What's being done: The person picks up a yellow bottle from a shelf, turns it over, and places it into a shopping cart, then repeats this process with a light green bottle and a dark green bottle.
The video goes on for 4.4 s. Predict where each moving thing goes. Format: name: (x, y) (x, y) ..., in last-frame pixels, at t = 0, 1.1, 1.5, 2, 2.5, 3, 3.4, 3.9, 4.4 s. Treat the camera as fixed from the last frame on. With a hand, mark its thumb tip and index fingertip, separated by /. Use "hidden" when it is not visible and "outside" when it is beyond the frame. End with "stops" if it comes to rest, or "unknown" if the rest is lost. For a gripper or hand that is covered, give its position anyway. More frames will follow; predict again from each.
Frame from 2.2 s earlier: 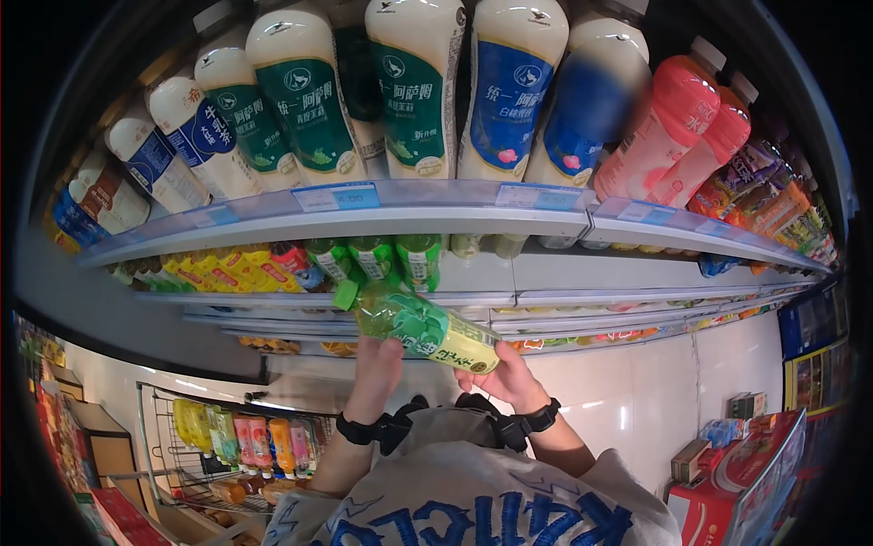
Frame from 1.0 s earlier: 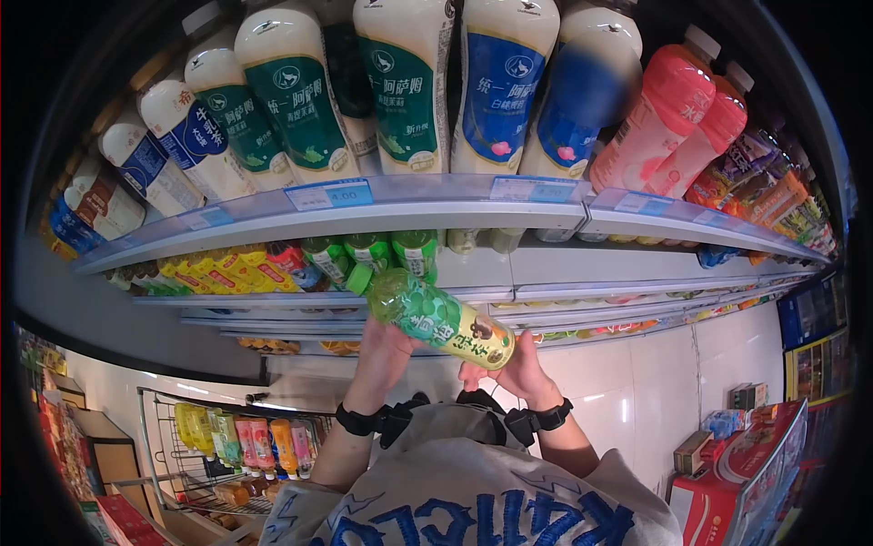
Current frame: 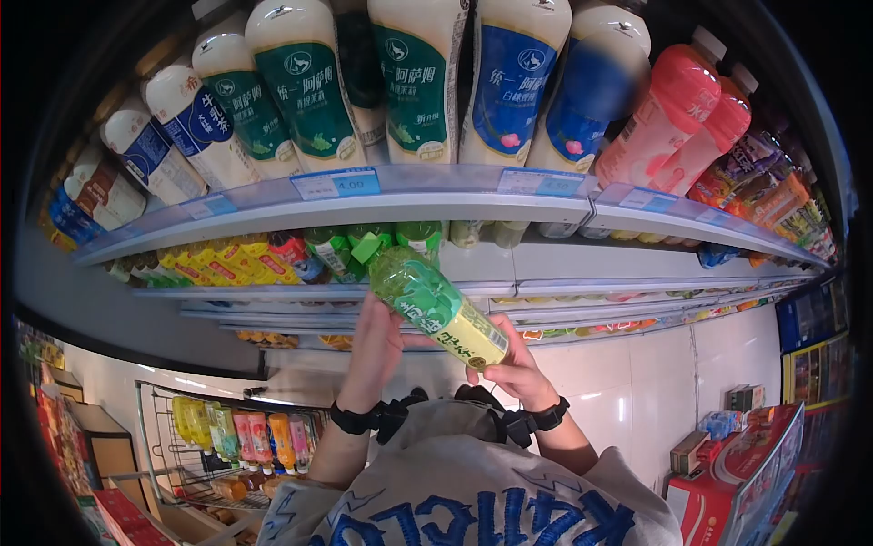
green and yellow plum tea bottle: (434, 304) (425, 332) (460, 335) (474, 339) (497, 331) (440, 360) (359, 422) (274, 500) (246, 475)
left hand: (379, 302)/(395, 276) (386, 330)/(417, 288) (457, 372)/(444, 306) (446, 300)/(450, 268) (442, 301)/(476, 305) (376, 342)/(397, 330) (293, 423)/(305, 398) (234, 509)/(243, 493) (241, 497)/(248, 493)
right hand: (488, 374)/(476, 324) (451, 411)/(436, 355) (446, 389)/(445, 328) (507, 431)/(504, 322) (558, 406)/(516, 302) (485, 355)/(460, 349) (398, 418)/(379, 407) (293, 491)/(294, 483) (235, 459)/(238, 441)

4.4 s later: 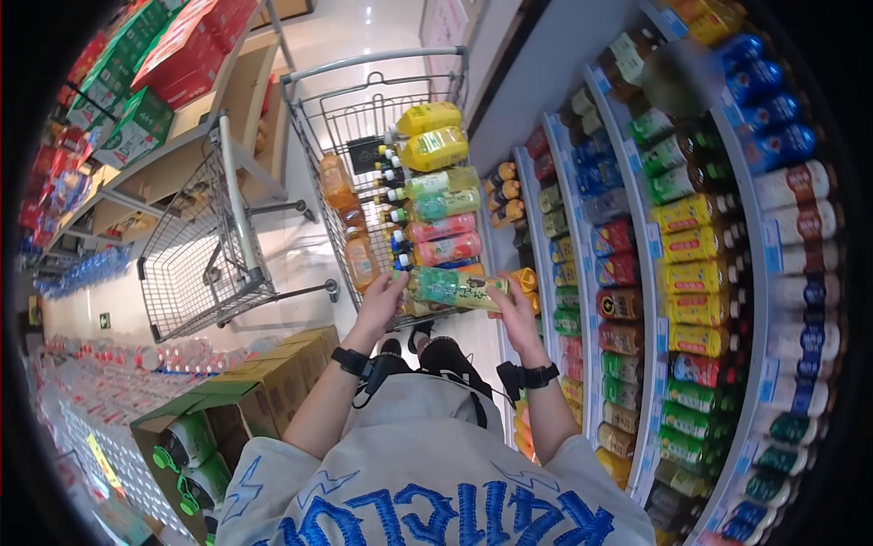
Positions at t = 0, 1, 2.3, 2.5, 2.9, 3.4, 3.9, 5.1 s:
green and yellow plum tea bottle: (452, 289) (445, 232) (455, 237) stops
bright green lime drink bottle: (692, 453) (692, 453) (692, 453) (692, 453) (692, 453) (687, 454) (680, 469) (670, 482)
left hand: (405, 275)/(407, 278) (408, 242)/(404, 251) (514, 415)/(516, 402) (557, 431)/(559, 419) (647, 470)/(656, 453) (689, 471)/(706, 449) (677, 485)/(705, 472) (679, 478)/(682, 471)
right hand: (492, 290)/(498, 275) (472, 245)/(483, 237) (517, 425)/(522, 414) (547, 448)/(549, 438) (617, 483)/(619, 475) (673, 463)/(684, 461) (671, 461)/(686, 465) (648, 522)/(659, 502)

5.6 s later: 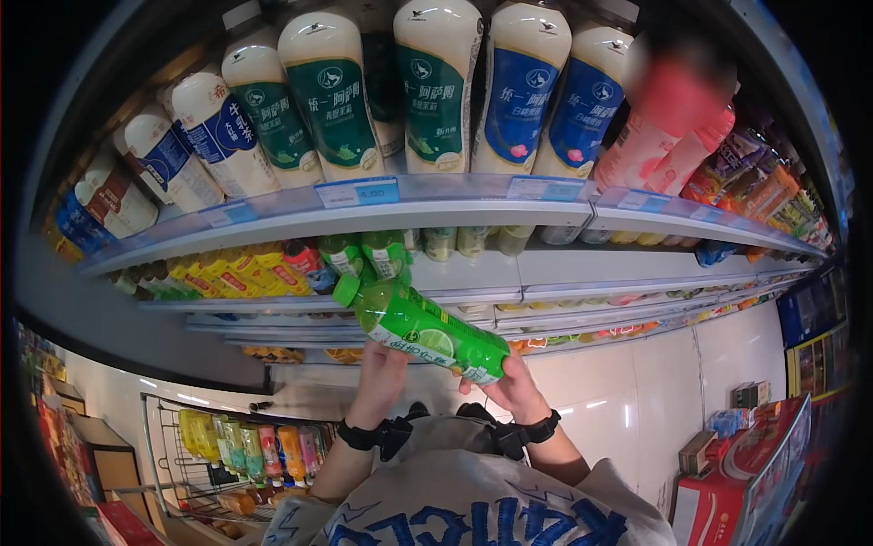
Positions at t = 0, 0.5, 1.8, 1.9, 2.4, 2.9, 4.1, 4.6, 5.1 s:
bright green lime drink bottle: (427, 330) (423, 323) (418, 319) (420, 321) (423, 321) (433, 340) (477, 345) (477, 356) (414, 406)
left hand: (394, 348)/(400, 321) (385, 336)/(399, 312) (384, 328)/(393, 301) (383, 329)/(394, 302) (389, 320)/(397, 296) (420, 357)/(417, 315) (432, 318)/(452, 308) (420, 330)/(437, 320) (361, 398)/(347, 377)
right hand: (509, 359)/(469, 329) (507, 351)/(465, 331) (480, 368)/(463, 332) (491, 352)/(450, 342) (466, 388)/(466, 335) (453, 404)/(442, 347) (569, 379)/(497, 321) (550, 361)/(492, 333) (458, 416)/(443, 403)

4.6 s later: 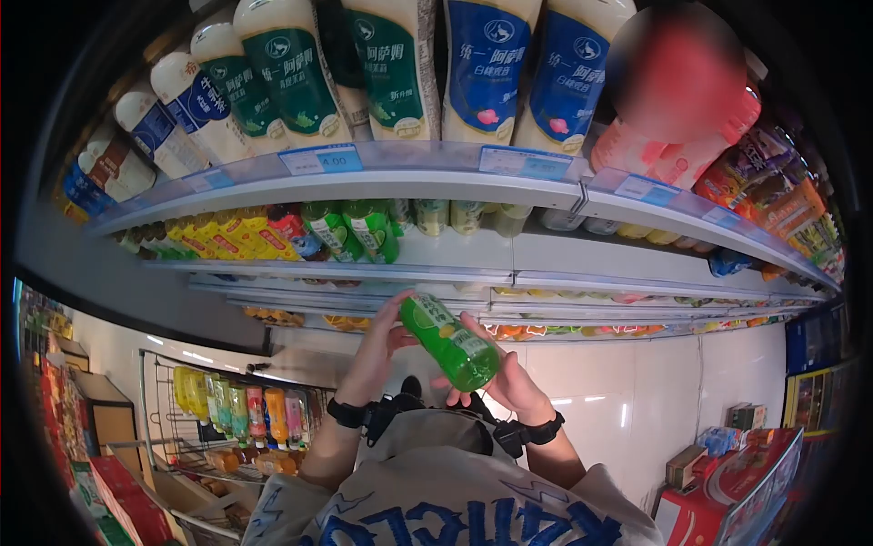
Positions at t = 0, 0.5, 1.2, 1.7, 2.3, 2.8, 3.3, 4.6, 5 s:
bright green lime drink bottle: (449, 340) (381, 383) (257, 467) (251, 442) (259, 421) stops
bright green lime drink bottle: (371, 229) (371, 229) (371, 229) (371, 229) (371, 229) (371, 229) (371, 229) (369, 229) (386, 239)
left hand: (391, 305)/(414, 296) (329, 369)/(320, 346) (239, 479)/(241, 473) (250, 467)/(254, 462) (264, 447)/(266, 445) (270, 460)/(275, 460) (305, 471)/(310, 467) (380, 224)/(341, 205) (390, 255)/(359, 220)
right hand: (518, 358)/(466, 317) (423, 399)/(412, 383) (258, 466)/(262, 447) (235, 425)/(247, 408) (247, 406)/(252, 391) (288, 417)/(297, 402) (345, 444)/(355, 440) (401, 294)/(398, 283) (368, 268)/(379, 227)

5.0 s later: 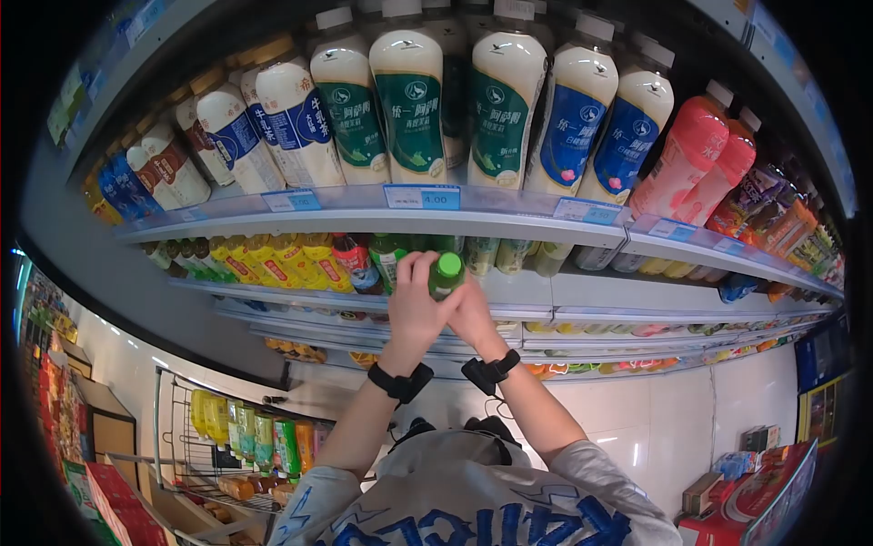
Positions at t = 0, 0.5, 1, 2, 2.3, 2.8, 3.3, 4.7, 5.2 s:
bright green lime drink bottle: (445, 276) (425, 313) (429, 313) (420, 320) (420, 340) (420, 321) (427, 318) (455, 363) (441, 360)
left hand: (462, 288)/(435, 254) (420, 323)/(397, 283) (389, 309)/(400, 292) (359, 305)/(399, 296) (365, 328)/(396, 307) (351, 310)/(395, 291) (368, 308)/(395, 290) (438, 379)/(433, 331) (424, 330)/(431, 299)
right hand: (431, 301)/(443, 263) (446, 338)/(456, 305) (468, 356)/(472, 320) (481, 341)/(457, 326) (492, 352)/(449, 345) (482, 352)/(456, 322) (485, 369)/(468, 322) (439, 403)/(430, 365) (443, 418)/(434, 364)

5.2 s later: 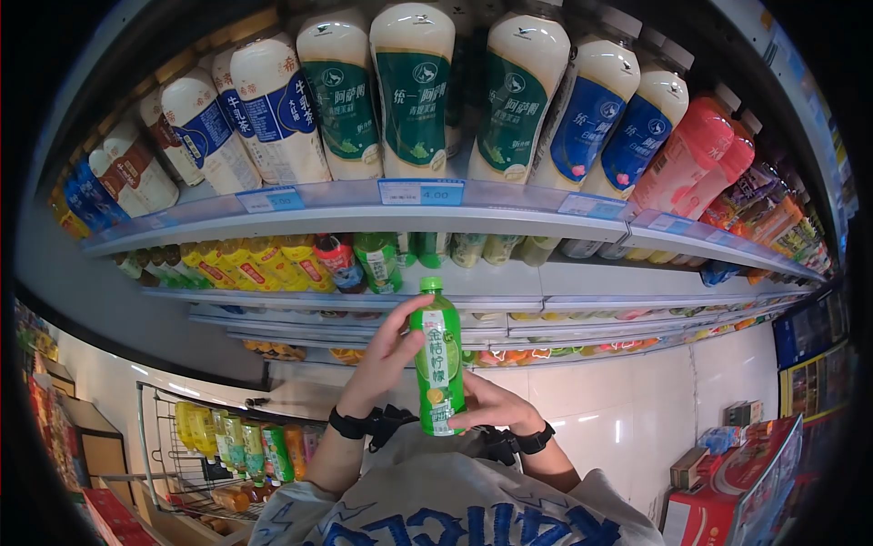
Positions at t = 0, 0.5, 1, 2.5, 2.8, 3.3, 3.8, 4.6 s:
bright green lime drink bottle: (438, 360) (478, 351) (474, 369) (271, 537) (238, 504) (201, 441) (207, 438) (207, 436)
left hand: (423, 335)/(427, 300) (432, 323)/(461, 324) (419, 344)/(442, 342) outside (239, 535)/(238, 531) (205, 471)/(211, 472) (207, 465)/(211, 465) (267, 506)/(271, 502)
right hand: (449, 423)/(433, 367) (550, 384)/(496, 319) (525, 356)/(482, 340) (262, 522)/(257, 505) (226, 483)/(221, 467) (190, 422)/(193, 411) (198, 419)/(201, 410) (278, 453)/(278, 440)

